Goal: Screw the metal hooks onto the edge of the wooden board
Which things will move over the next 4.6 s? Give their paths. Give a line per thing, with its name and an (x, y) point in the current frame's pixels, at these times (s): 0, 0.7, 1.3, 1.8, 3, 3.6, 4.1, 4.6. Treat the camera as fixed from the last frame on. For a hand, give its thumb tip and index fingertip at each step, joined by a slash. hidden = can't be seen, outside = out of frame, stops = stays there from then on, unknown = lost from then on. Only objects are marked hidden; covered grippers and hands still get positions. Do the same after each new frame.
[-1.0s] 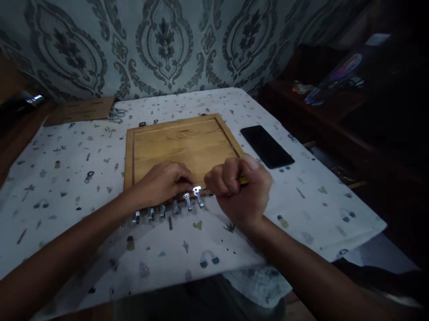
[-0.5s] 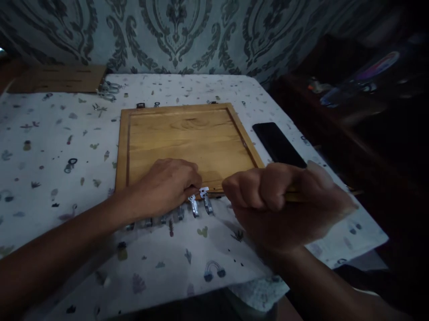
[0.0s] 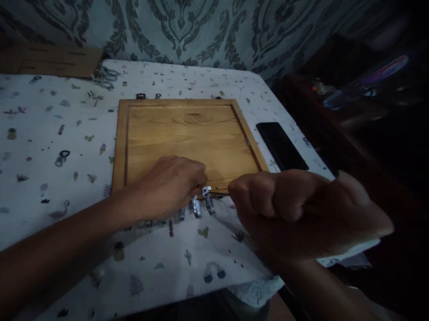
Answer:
metal hook rail: (182, 207) (170, 210) (170, 210) (170, 210) (171, 216) stops
left hand: (196, 185)/(192, 196) (118, 120)/(117, 113) (91, 100)/(84, 91) (91, 97)/(82, 89) (204, 196)/(205, 199) (198, 194)/(203, 199) (201, 194)/(208, 202) (200, 196)/(206, 201)

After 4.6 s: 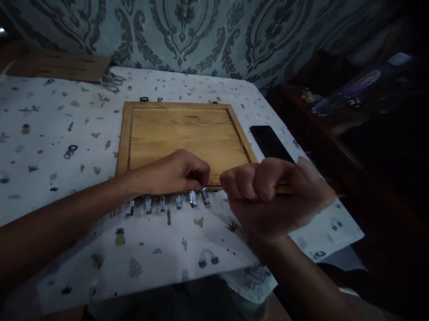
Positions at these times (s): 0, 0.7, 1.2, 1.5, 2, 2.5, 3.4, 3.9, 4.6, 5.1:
metal hook rail: (170, 201) (170, 202) (171, 199) (171, 200) (171, 200) (171, 200) (171, 200) (170, 191) stops
left hand: (197, 187)/(203, 192) (200, 189)/(204, 193) (200, 187)/(200, 190) (202, 187)/(202, 191) (200, 191)/(204, 191) (202, 189)/(204, 192) (199, 188)/(200, 191) (173, 118)/(171, 117) (103, 92)/(98, 86) (103, 97)/(98, 91)
right hand: (285, 148)/(278, 198) (294, 154)/(279, 201) (290, 151)/(282, 199) (298, 153)/(282, 201) (294, 153)/(281, 198) (296, 153)/(281, 201) (293, 152)/(281, 199) (303, 146)/(278, 201) (309, 146)/(269, 198) (303, 148)/(265, 198)

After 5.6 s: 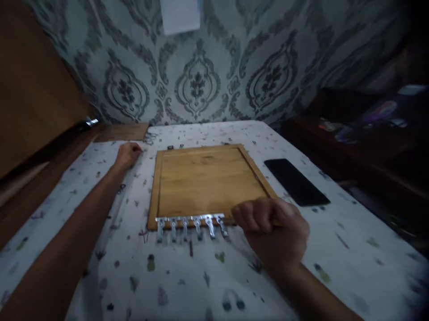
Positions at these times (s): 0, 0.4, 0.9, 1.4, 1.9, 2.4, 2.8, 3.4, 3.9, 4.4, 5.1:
metal hook rail: (191, 223) (191, 223) (191, 223) (191, 223) (193, 230) (193, 230) (192, 231) (192, 231) (193, 231) (221, 227) (220, 226)
left hand: (145, 152)/(142, 148) (144, 153)/(141, 149) (144, 153)/(141, 151) (209, 194)/(209, 194) (219, 215)/(221, 219) (218, 215)/(220, 220) (220, 215)/(221, 217) (224, 219)/(220, 218) (217, 209)/(214, 216) (219, 250)/(219, 228) (221, 243)/(216, 232)
right hand: (278, 197)/(276, 239) (272, 197)/(275, 236) (267, 197)/(275, 237) (267, 194)/(277, 236) (261, 195)/(276, 235) (261, 194)/(275, 235) (263, 195)/(277, 235) (269, 201)/(275, 236) (270, 198)/(275, 236) (269, 198)/(277, 237) (265, 202)/(278, 237)

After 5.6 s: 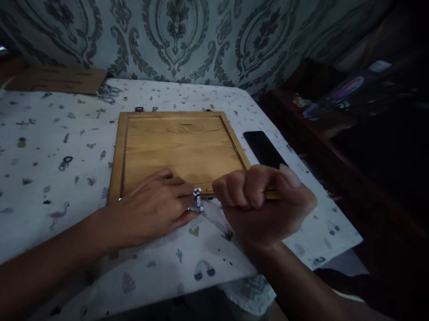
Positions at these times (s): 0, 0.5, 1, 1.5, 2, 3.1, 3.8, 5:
yellow and black screwdriver: (271, 194) (291, 184) (278, 181) (237, 175) (220, 181) (231, 189) (229, 182) (239, 176)
right hand: (281, 163)/(271, 209) (297, 142)/(291, 195) (282, 138)/(276, 194) (271, 149)/(233, 179) (230, 170)/(225, 169) (226, 189)/(244, 180) (226, 186)/(229, 157) (227, 174)/(228, 171)

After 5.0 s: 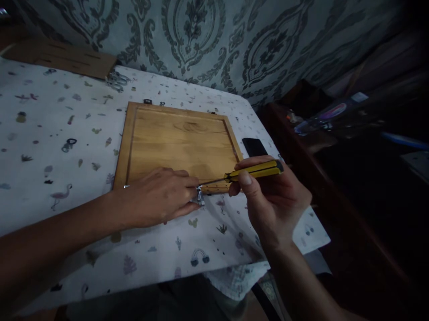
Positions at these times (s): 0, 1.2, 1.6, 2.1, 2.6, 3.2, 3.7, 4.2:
yellow and black screwdriver: (248, 173) (241, 173) (238, 173) (241, 169) (239, 169) (238, 165) (242, 163) (242, 166)
right hand: (237, 171)/(238, 167) (227, 176)/(235, 159) (216, 176)/(232, 175) (218, 175)/(232, 171) (220, 173)/(236, 167) (223, 168)/(238, 156) (237, 160)/(249, 152) (240, 163)/(248, 155)

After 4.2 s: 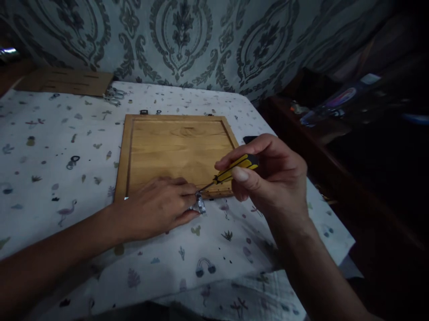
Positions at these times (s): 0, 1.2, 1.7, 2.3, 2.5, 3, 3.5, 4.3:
yellow and black screwdriver: (231, 172) (227, 174) (242, 178) (237, 180) (232, 180) (237, 178) (236, 186) (237, 183)
right hand: (228, 170)/(238, 160) (210, 179)/(226, 174) (235, 176)/(241, 168) (223, 180)/(239, 178) (231, 184)/(236, 157) (240, 178)/(248, 158) (228, 187)/(245, 176) (224, 185)/(229, 174)

